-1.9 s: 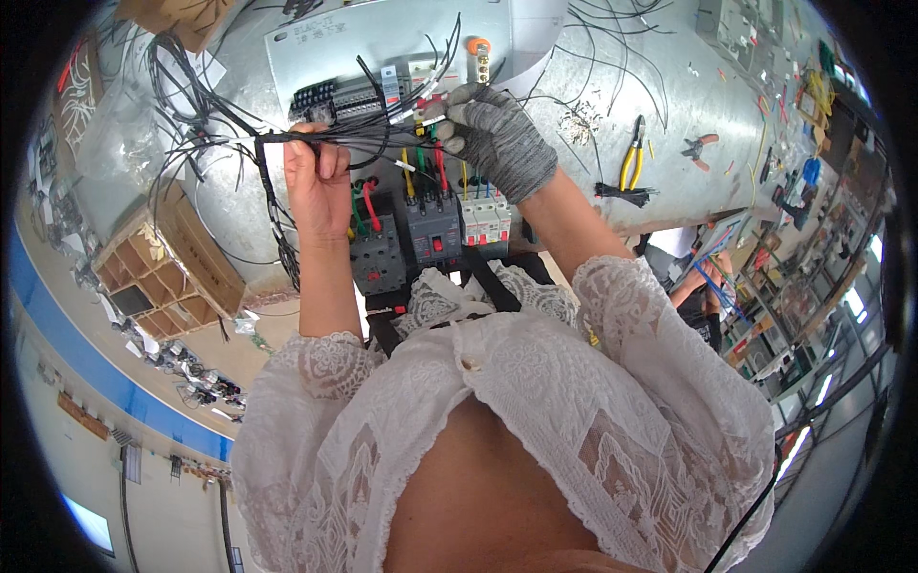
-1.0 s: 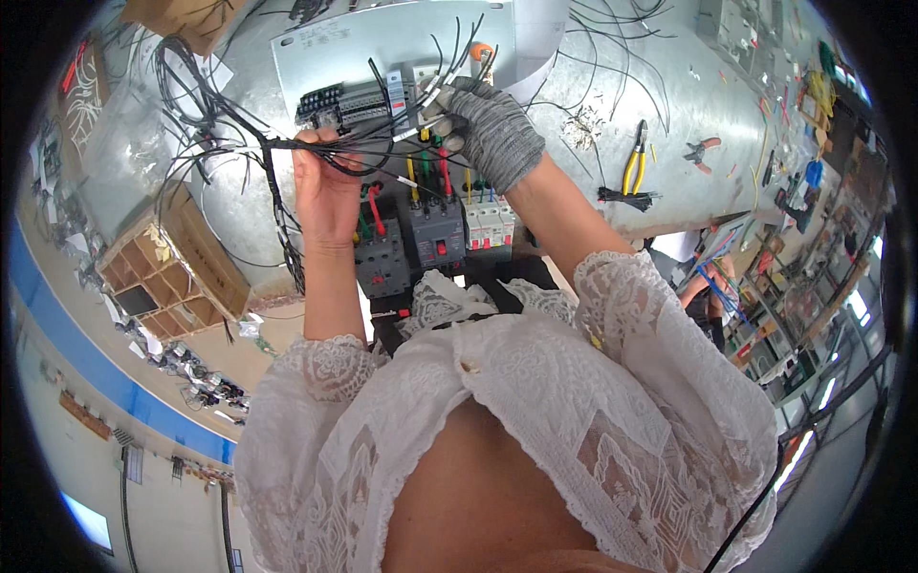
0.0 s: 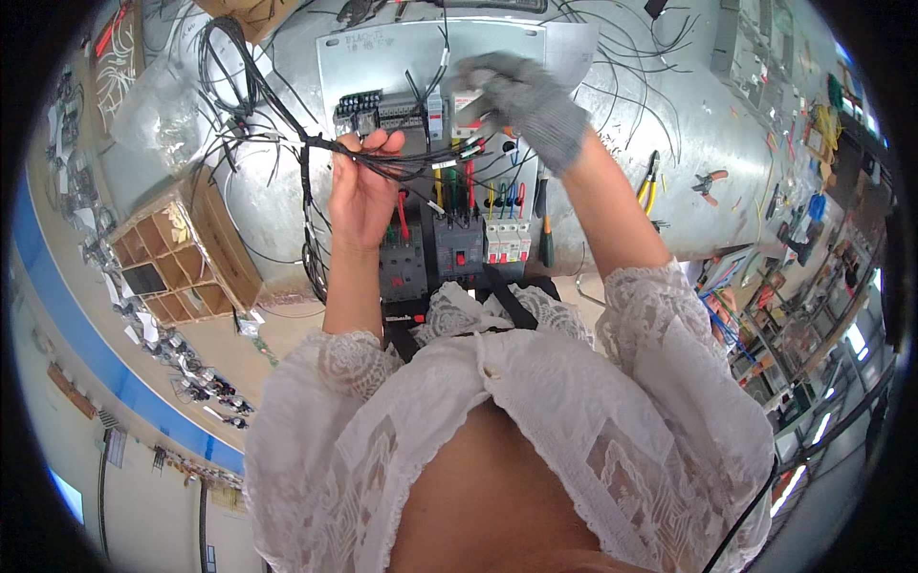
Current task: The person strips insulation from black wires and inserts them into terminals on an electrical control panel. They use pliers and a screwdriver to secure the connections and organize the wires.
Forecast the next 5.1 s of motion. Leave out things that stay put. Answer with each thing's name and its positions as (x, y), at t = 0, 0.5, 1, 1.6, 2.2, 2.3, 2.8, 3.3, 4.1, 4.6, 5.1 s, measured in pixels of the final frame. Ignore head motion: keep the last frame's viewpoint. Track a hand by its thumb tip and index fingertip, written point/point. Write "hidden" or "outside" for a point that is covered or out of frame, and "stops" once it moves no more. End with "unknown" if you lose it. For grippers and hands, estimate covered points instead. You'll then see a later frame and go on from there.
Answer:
right hand: (480, 72)/(466, 67) (426, 54)/(419, 55) (424, 53)/(430, 53) (427, 31)/(426, 29) (417, 56)/(408, 50) (415, 67)/(406, 60) (389, 142)/(382, 133) (377, 119)/(371, 113) (379, 123)/(379, 118) (411, 140)/(426, 127) (388, 126)/(396, 119)

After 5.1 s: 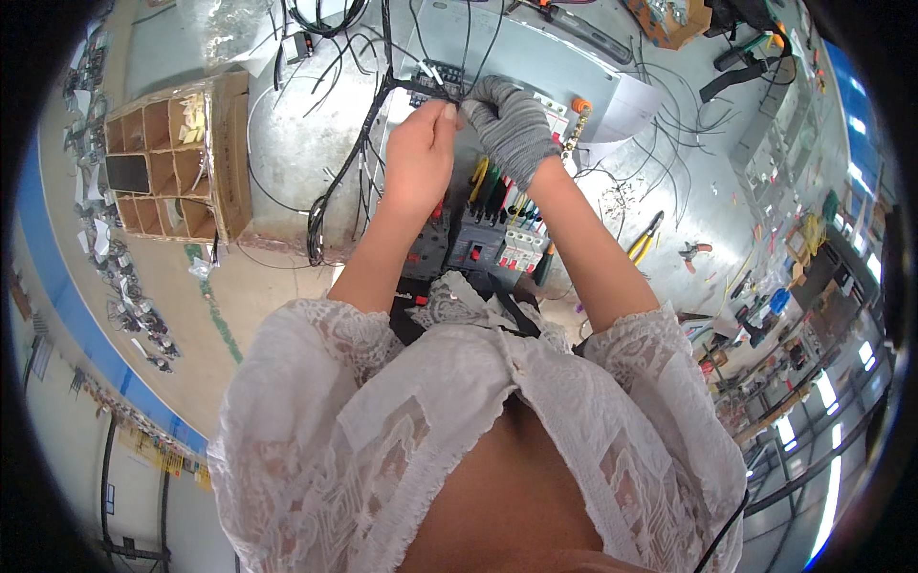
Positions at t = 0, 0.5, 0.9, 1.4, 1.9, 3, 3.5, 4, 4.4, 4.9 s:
black wire harness: (403, 83) (408, 85) (405, 80) (409, 80) (411, 78) (423, 78) (428, 77) (429, 78) (433, 78) (418, 75)
left hand: (455, 110)/(452, 125) (461, 113)/(475, 121) (472, 107)/(472, 102) (474, 105)/(478, 85) (480, 106)/(481, 98) (456, 98)/(461, 104) (447, 98)/(457, 102) (451, 96)/(458, 102) stops
right hand: (468, 103)/(473, 100) (482, 97)/(483, 92) (480, 94)/(466, 98) (482, 94)/(483, 106) (483, 97)/(478, 97) (609, 90)/(599, 81) (564, 131)/(551, 123) (572, 143)/(564, 140) (562, 141)/(566, 124) (554, 96)/(552, 83)

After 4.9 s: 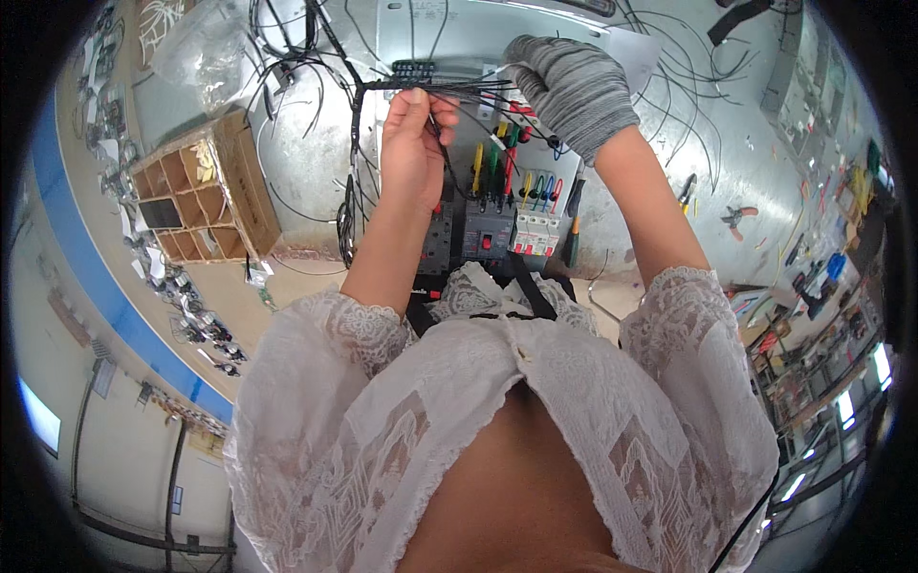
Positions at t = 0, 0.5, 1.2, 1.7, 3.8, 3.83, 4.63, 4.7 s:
left hand: (420, 92)/(429, 99) (428, 92)/(437, 102) (429, 91)/(440, 105) (434, 91)/(444, 102) (449, 94)/(461, 105) (447, 96)/(460, 106) (456, 99)/(453, 104) (455, 98)/(452, 104)
right hand: (521, 69)/(517, 56) (501, 100)/(494, 74) (484, 78)/(472, 65) (515, 81)/(506, 75) (470, 79)/(470, 65) (475, 84)/(473, 69) (478, 87)/(486, 75) (477, 85)/(485, 74)

